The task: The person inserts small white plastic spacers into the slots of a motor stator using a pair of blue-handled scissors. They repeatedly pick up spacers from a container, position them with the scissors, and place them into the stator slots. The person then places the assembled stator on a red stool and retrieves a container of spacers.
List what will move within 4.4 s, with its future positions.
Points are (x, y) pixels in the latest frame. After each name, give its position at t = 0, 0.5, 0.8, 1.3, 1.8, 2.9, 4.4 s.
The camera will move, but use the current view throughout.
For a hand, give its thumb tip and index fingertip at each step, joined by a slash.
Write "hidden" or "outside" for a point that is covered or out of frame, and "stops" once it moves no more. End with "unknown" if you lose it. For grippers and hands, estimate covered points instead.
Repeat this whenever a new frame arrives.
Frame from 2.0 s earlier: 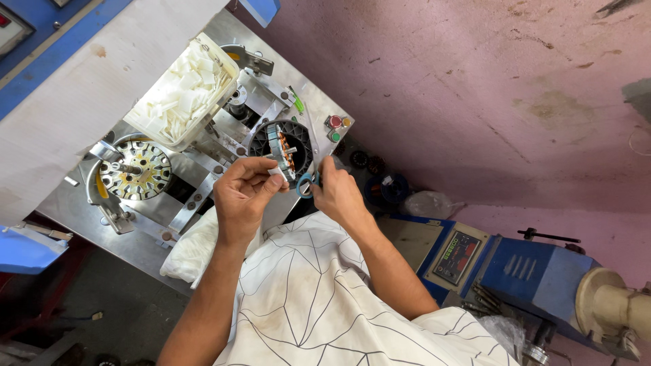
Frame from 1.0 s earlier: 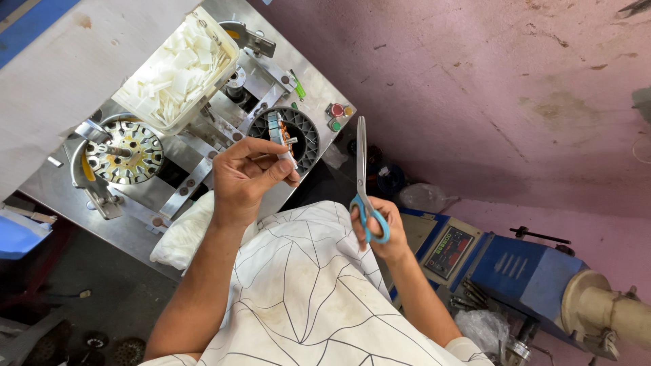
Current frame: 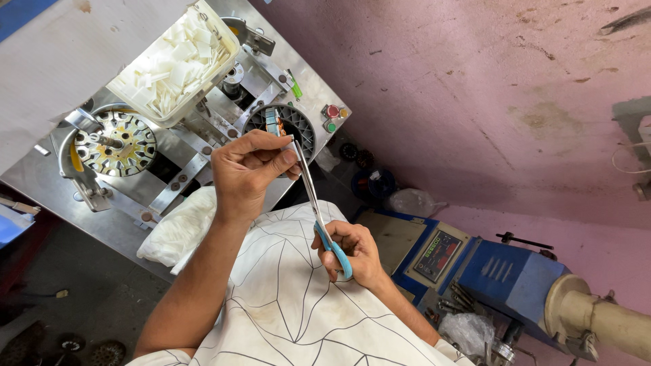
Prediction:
blue-handled scissors: (317, 212) (317, 213) (317, 214) (325, 188) (298, 138) (289, 135) (289, 135)
small white plastic spacer: (290, 147) (290, 148) (288, 149) (282, 153) (287, 171) (301, 175) (287, 125)
left hand: (293, 152)/(289, 141) (292, 153)/(290, 141) (290, 154)/(290, 143) (283, 158)/(281, 136) (280, 171)/(281, 162) (295, 177)/(292, 169) (297, 167)/(276, 106)
right hand: (324, 258)/(317, 248) (323, 258)/(320, 250) (324, 260)/(321, 253) (315, 218)/(323, 213) (300, 166)/(301, 152) (308, 175)/(308, 170) (292, 133)/(292, 121)

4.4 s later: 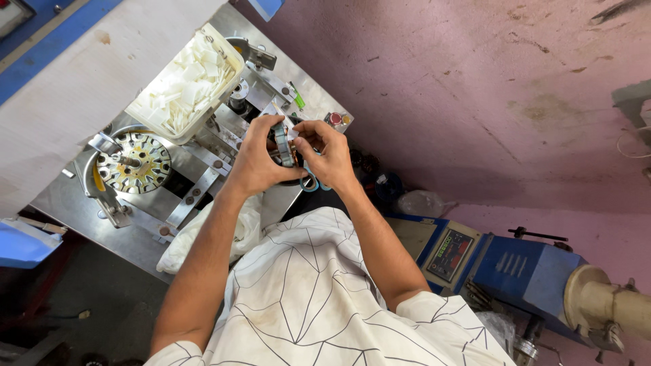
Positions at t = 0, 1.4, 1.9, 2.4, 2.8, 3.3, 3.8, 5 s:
small white plastic spacer: hidden hidden hidden hidden hidden hidden (259, 170) (311, 191)
left hand: (305, 173)/(281, 117) (274, 155)/(275, 146) (274, 153)/(274, 145) (272, 155)/(271, 146) (270, 168)/(269, 155) (240, 176)/(238, 170) (254, 177)/(255, 170) (299, 190)/(305, 182)
right hand: (297, 141)/(297, 130) (295, 149)/(294, 143) (290, 148)/(289, 141) (292, 151)/(287, 144) (216, 91)/(211, 81) (186, 85)/(189, 81) (265, 172)/(264, 153) (325, 196)/(320, 188)

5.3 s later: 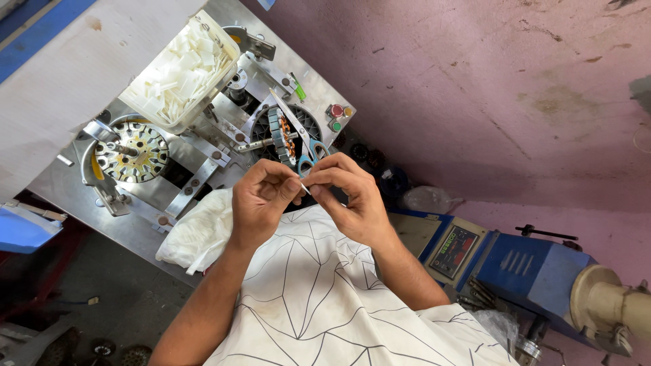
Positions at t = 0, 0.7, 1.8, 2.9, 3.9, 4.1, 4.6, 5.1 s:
blue-handled scissors: (304, 134) (304, 134) (313, 205) (311, 205) (315, 205) (326, 169) (312, 151) (313, 152)
small white plastic spacer: (304, 187) (297, 176) (273, 145) (270, 145) (273, 146) (272, 151) (284, 168) (284, 170)
left hand: (296, 183)/(294, 176) (300, 182)/(296, 172) (277, 152)/(270, 140) (273, 148)/(269, 137) (275, 149)/(271, 136) (271, 151)/(272, 139) (278, 170)/(276, 157) (280, 171)/(275, 157)
right hand: (314, 191)/(307, 183) (310, 176)/(312, 169) (323, 250)/(317, 238) (319, 249)/(317, 239) (320, 249)/(323, 240) (316, 198)/(333, 194) (319, 180)/(321, 160) (314, 182)/(318, 166)

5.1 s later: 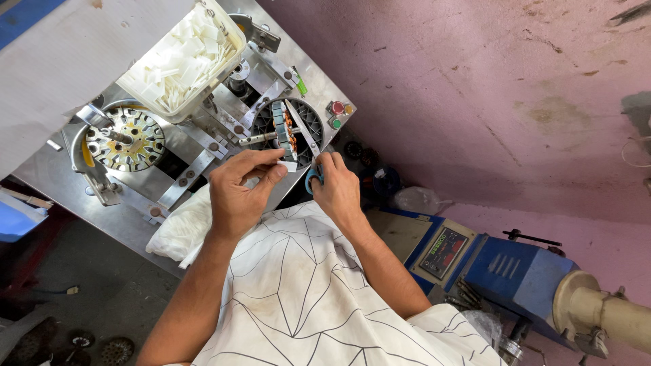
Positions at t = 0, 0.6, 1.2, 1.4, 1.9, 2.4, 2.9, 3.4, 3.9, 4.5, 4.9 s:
blue-handled scissors: (314, 148) (314, 137) (314, 137) (314, 137) (314, 137) (314, 137) (316, 138) (325, 168) (308, 188) (311, 188) (316, 141)
small white plastic spacer: (289, 166) (296, 161) (295, 167) (296, 168) (300, 170) (297, 179) (292, 162) (278, 139) (275, 134) (276, 135) (292, 146)
left hand: (285, 167)/(281, 152) (291, 164)/(290, 155) (287, 161)/(289, 158) (288, 175)/(291, 167) (295, 170)/(290, 167) (282, 181)/(293, 174) (288, 162)/(290, 156) (285, 140)/(279, 128) (278, 133)/(275, 122) (282, 137)/(276, 126) (288, 146)/(287, 136)
right hand: (314, 179)/(319, 163) (304, 164)/(305, 152) (295, 172)/(296, 160) (301, 172)/(303, 165) (308, 175)/(307, 170) (305, 178)/(306, 174) (313, 169)/(328, 155) (321, 202)/(316, 192) (306, 227)/(310, 218) (310, 227)/(314, 220) (317, 169)/(329, 155)

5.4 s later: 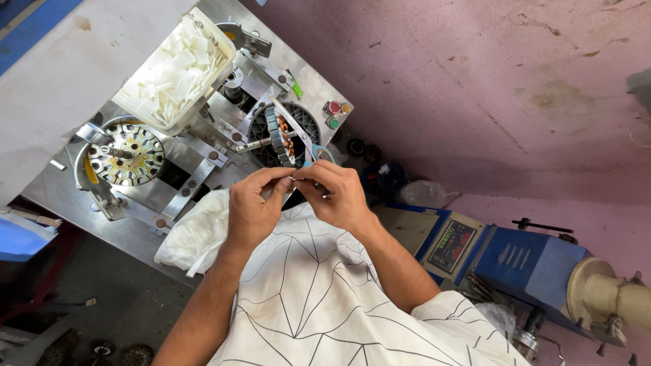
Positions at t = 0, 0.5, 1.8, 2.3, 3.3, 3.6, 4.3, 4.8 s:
copper-wound stator with shaft: (280, 136) (280, 136) (277, 137) (279, 138) (274, 135) (275, 135) (276, 133) (317, 129)
small white plastic spacer: (292, 179) (302, 178) (279, 121) hidden hidden hidden hidden hidden
left hand: (288, 178)/(290, 169) (297, 183)/(294, 175) (297, 166)/(273, 102) (297, 166)/(272, 105) (294, 167)/(265, 101) (295, 168)/(263, 100) (278, 171)/(259, 99) (313, 148)/(293, 119)
right hand: (298, 183)/(297, 175) (310, 185)/(310, 178) (283, 125)/(284, 116) (287, 126)/(284, 118) (282, 126)/(279, 120) (281, 123)/(281, 119) (278, 152)/(291, 129) (353, 148)/(328, 116)

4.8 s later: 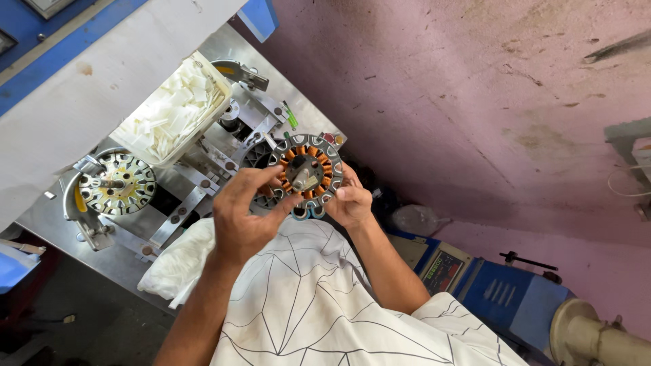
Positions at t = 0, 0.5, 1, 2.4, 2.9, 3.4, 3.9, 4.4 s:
copper-wound stator with shaft: (305, 175) (310, 170) (214, 266) outside outside outside outside hidden
left hand: (300, 197)/(281, 170) (295, 191)/(285, 180) (208, 285)/(199, 277) outside outside outside outside outside
right hand: (339, 192)/(317, 159) (329, 211)/(324, 173) (240, 306)/(219, 266) outside outside outside outside outside

